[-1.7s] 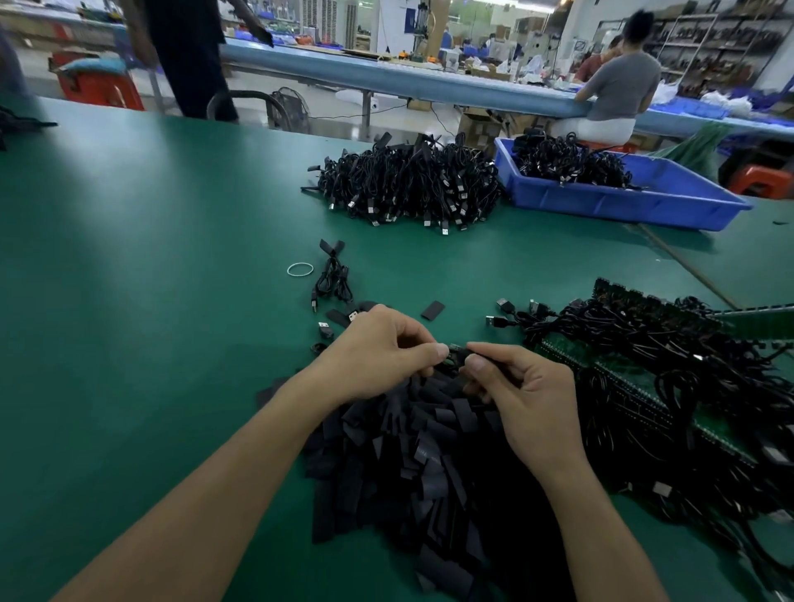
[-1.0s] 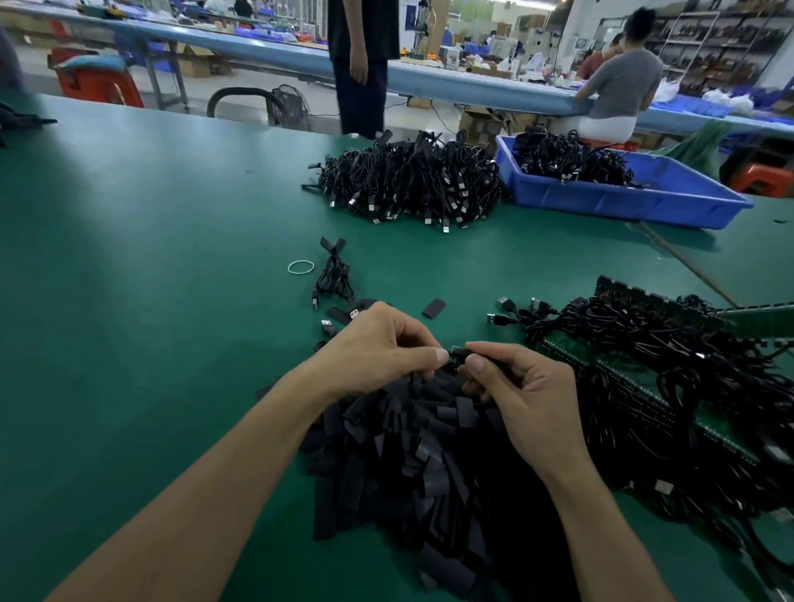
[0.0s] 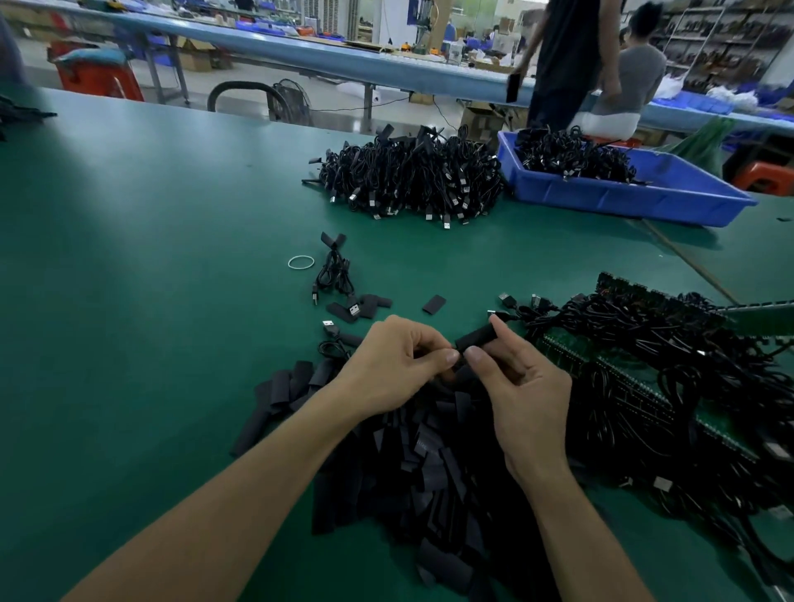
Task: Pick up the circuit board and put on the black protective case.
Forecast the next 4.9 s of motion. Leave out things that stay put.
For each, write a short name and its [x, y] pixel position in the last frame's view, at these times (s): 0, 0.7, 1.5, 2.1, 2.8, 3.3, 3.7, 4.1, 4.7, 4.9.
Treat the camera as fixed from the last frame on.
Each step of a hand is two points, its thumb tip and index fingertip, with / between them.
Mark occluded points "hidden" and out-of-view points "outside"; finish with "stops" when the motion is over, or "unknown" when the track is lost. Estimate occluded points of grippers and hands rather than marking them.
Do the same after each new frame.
small circuit board with black USB cable: [457, 350] [441, 322] [335, 285] [325, 279] stops
black protective sleeve: [476, 338] [497, 322] [344, 238] stops
small circuit board with black USB cable: hidden hidden hidden [533, 309] [533, 311] [454, 270] [419, 258] [429, 323] [428, 334] [430, 345]
black protective sleeve: hidden hidden hidden hidden hidden hidden hidden [470, 385] [459, 379] [475, 369]
green circuit board strip with cables: [641, 298] [641, 298] [596, 309] [565, 316] [568, 315] [628, 260] [631, 304] stops
left hand: [451, 352]/[452, 366] [419, 323]/[411, 327] [351, 236]/[330, 258] [535, 323]/[525, 323] [540, 327]/[538, 329] [457, 217]/[460, 220] [408, 254]/[421, 238] [420, 317]/[423, 317] [426, 344]/[426, 338] [422, 342]/[432, 340]
right hand: [466, 349]/[494, 310] [504, 331]/[511, 322] [609, 305]/[586, 266] [541, 318]/[550, 300] [537, 318]/[538, 301] [635, 234]/[640, 229] [545, 300]/[516, 277] [448, 396]/[458, 376] [444, 393]/[445, 371] [450, 376]/[452, 373]

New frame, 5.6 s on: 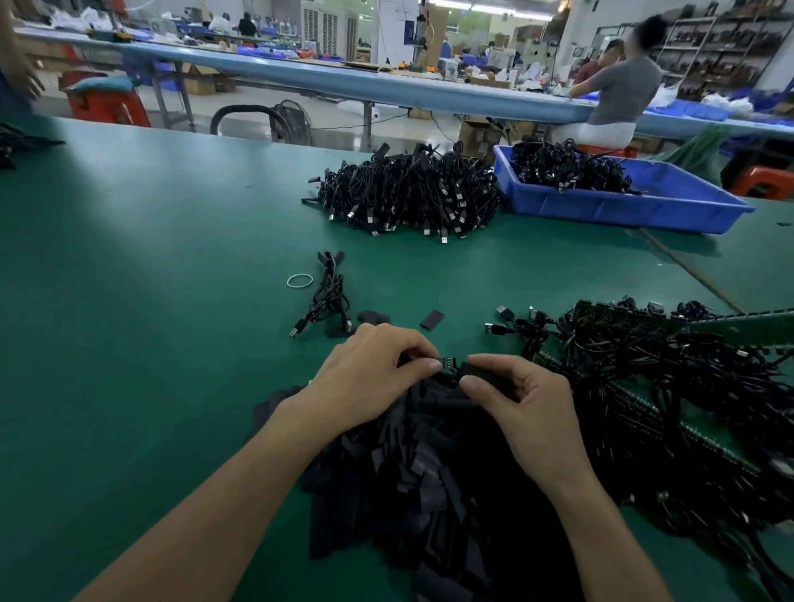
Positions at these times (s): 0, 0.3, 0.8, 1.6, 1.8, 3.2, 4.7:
black protective sleeve: [484, 377] [486, 376] [488, 375] [480, 387] [485, 383] [488, 377] [472, 353]
left hand: [440, 358]/[439, 358] [443, 360]/[443, 361] [449, 360]/[448, 364] [449, 381]/[448, 362] [452, 380]/[439, 365] [448, 362]/[433, 375] [453, 351]/[442, 370]
right hand: [457, 381]/[466, 361] [468, 371]/[471, 359] [469, 369]/[475, 360] [450, 390]/[450, 366] [460, 382]/[464, 368] [472, 371]/[469, 358] [477, 367]/[494, 334]

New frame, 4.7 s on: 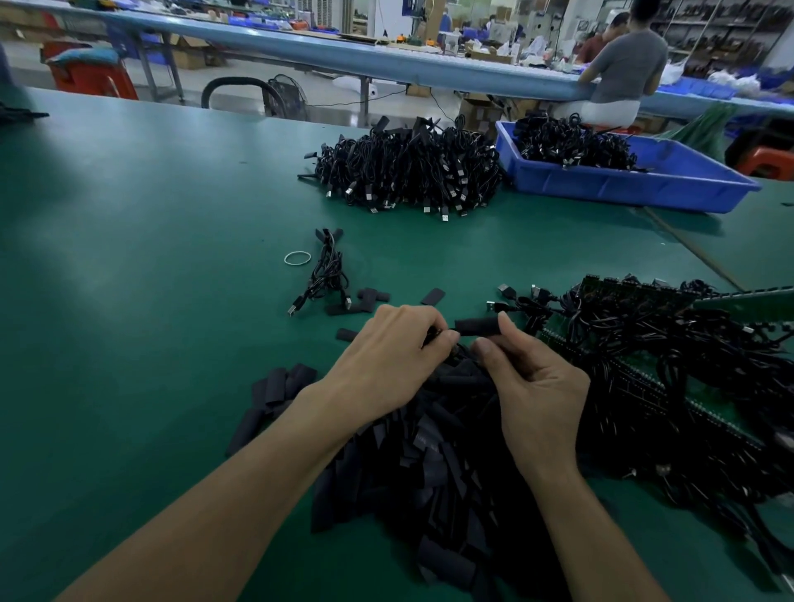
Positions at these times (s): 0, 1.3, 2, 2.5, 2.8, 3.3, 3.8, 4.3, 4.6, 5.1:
small circuit board with black USB cable: [452, 331] [457, 339] [337, 257] [364, 269] stops
black protective sleeve: [478, 326] [517, 316] [344, 234] [348, 229] [348, 229] [348, 229] [348, 229] [348, 229] hidden hidden
small circuit board with black USB cable: hidden hidden hidden hidden [555, 296] [566, 296] [566, 300] [522, 270] [309, 281] [439, 313]
green circuit board strip with cables: [627, 293] [627, 293] [627, 293] [627, 293] [618, 300] [628, 299] [623, 301] [689, 232] [644, 258] [662, 275]
left hand: [456, 327]/[445, 346] [454, 367]/[456, 333] [344, 247]/[323, 232] [424, 276]/[426, 276] [551, 301]/[545, 292] [568, 307]/[566, 312] [568, 307]/[574, 312] [466, 197]/[480, 200] [411, 158]/[432, 134] [438, 309]/[442, 307]
right hand: [481, 343]/[499, 309] [515, 318]/[537, 307] [434, 296]/[410, 345] [591, 286]/[573, 240] [560, 315]/[575, 300] [581, 317]/[584, 303] [583, 319]/[574, 306] [662, 227]/[689, 226] [628, 264]/[628, 232] [450, 373]/[447, 346]

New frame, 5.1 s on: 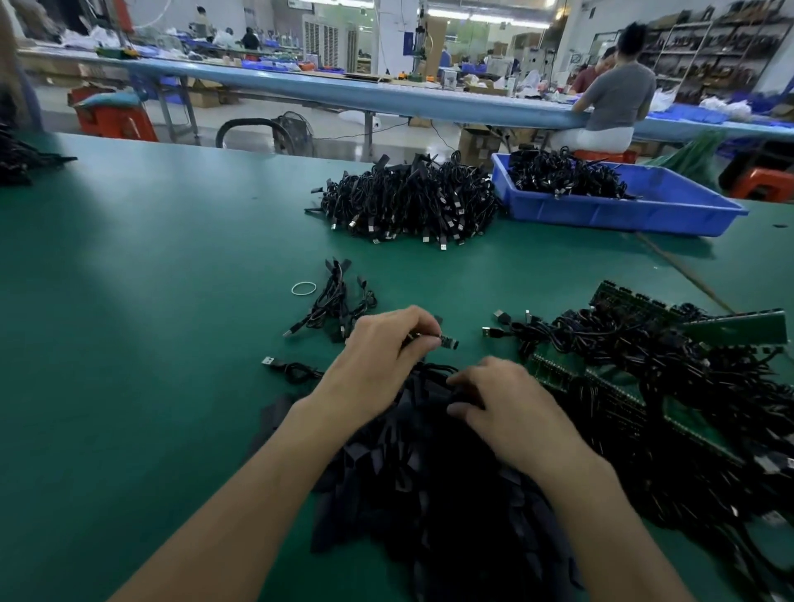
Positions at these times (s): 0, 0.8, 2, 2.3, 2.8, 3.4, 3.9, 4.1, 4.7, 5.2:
small circuit board with black USB cable: [434, 340] [441, 356] [459, 361] [447, 372] [445, 377] [452, 375] [451, 376] [449, 373] [458, 377] [457, 376]
black protective sleeve: [462, 395] [491, 384] [499, 372] [485, 381] [480, 383] [487, 382] [485, 381] [479, 371] [481, 357] [482, 359]
left hand: [433, 337]/[437, 334] [421, 360]/[427, 352] [444, 358]/[449, 358] [441, 365]/[446, 361] [446, 371]/[452, 366] [446, 369]/[442, 379] [450, 374]/[446, 385] [448, 370]/[447, 383] [460, 378]/[460, 391] [456, 377]/[460, 390]
right hand: [446, 397]/[443, 371] [464, 382]/[464, 363] [484, 368]/[484, 347] [471, 381]/[468, 356] [464, 386]/[463, 361] [470, 380]/[468, 360] [465, 380]/[464, 365] [467, 370]/[482, 341] [475, 364]/[494, 336] [464, 368]/[489, 338]

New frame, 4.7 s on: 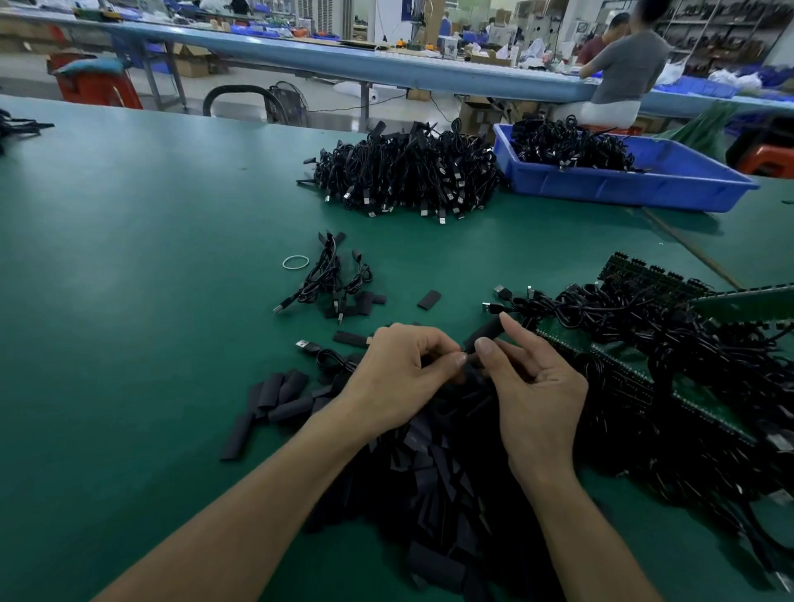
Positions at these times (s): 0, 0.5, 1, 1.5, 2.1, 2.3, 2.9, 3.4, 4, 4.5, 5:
small circuit board with black USB cable: [463, 353] [461, 352] [460, 337] [355, 208] [318, 282] stops
black protective sleeve: [484, 334] [485, 336] [527, 318] [374, 168] hidden hidden hidden hidden hidden hidden hidden
small circuit board with black USB cable: hidden hidden hidden hidden hidden hidden [569, 305] [530, 279] [398, 287] [417, 314] [420, 298]
green circuit board strip with cables: [649, 277] [649, 277] [649, 277] [631, 282] [610, 287] [609, 288] [611, 307] [635, 267] [700, 229] [663, 253] [626, 278]
left hand: [461, 356]/[461, 369] [457, 354]/[461, 368] [444, 358]/[441, 338] [339, 224]/[349, 244] [385, 253]/[383, 229] [523, 287]/[519, 283] [569, 310]/[571, 311] [508, 249]/[520, 257] [325, 138]/[331, 148] [413, 214]/[427, 176] [409, 289]/[416, 298]
right hand: [478, 341]/[499, 311] [465, 345]/[493, 314] [518, 322]/[543, 304] [552, 276]/[549, 248] [568, 291]/[580, 278] [566, 292]/[582, 281] [582, 321]/[576, 307] [588, 263]/[610, 257] [678, 210]/[705, 215] [581, 272]/[588, 221] [428, 381]/[423, 362]

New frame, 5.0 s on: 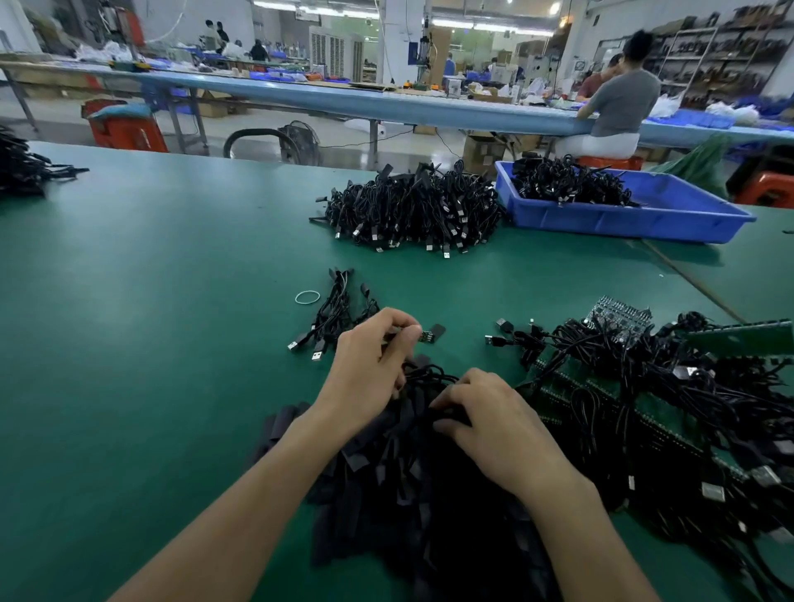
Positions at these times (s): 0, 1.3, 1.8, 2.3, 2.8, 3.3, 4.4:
small circuit board with black USB cable: [423, 336] [446, 370] [455, 370] [455, 371] [454, 379] stops
black protective sleeve: [447, 413] [490, 381] [492, 383] [490, 382] [485, 391] [496, 387] [489, 389]
left hand: [413, 328]/[419, 336] [434, 351]/[435, 362] [443, 349]/[441, 362] [443, 352]/[443, 365] [454, 367]/[451, 375] [452, 367]/[445, 380] [451, 374]/[447, 388]
right hand: [431, 416]/[427, 397] [471, 380]/[477, 364] [474, 380]/[478, 371] [470, 382]/[477, 363] [459, 391]/[460, 374] [476, 382]/[476, 371] [472, 389]/[472, 369]

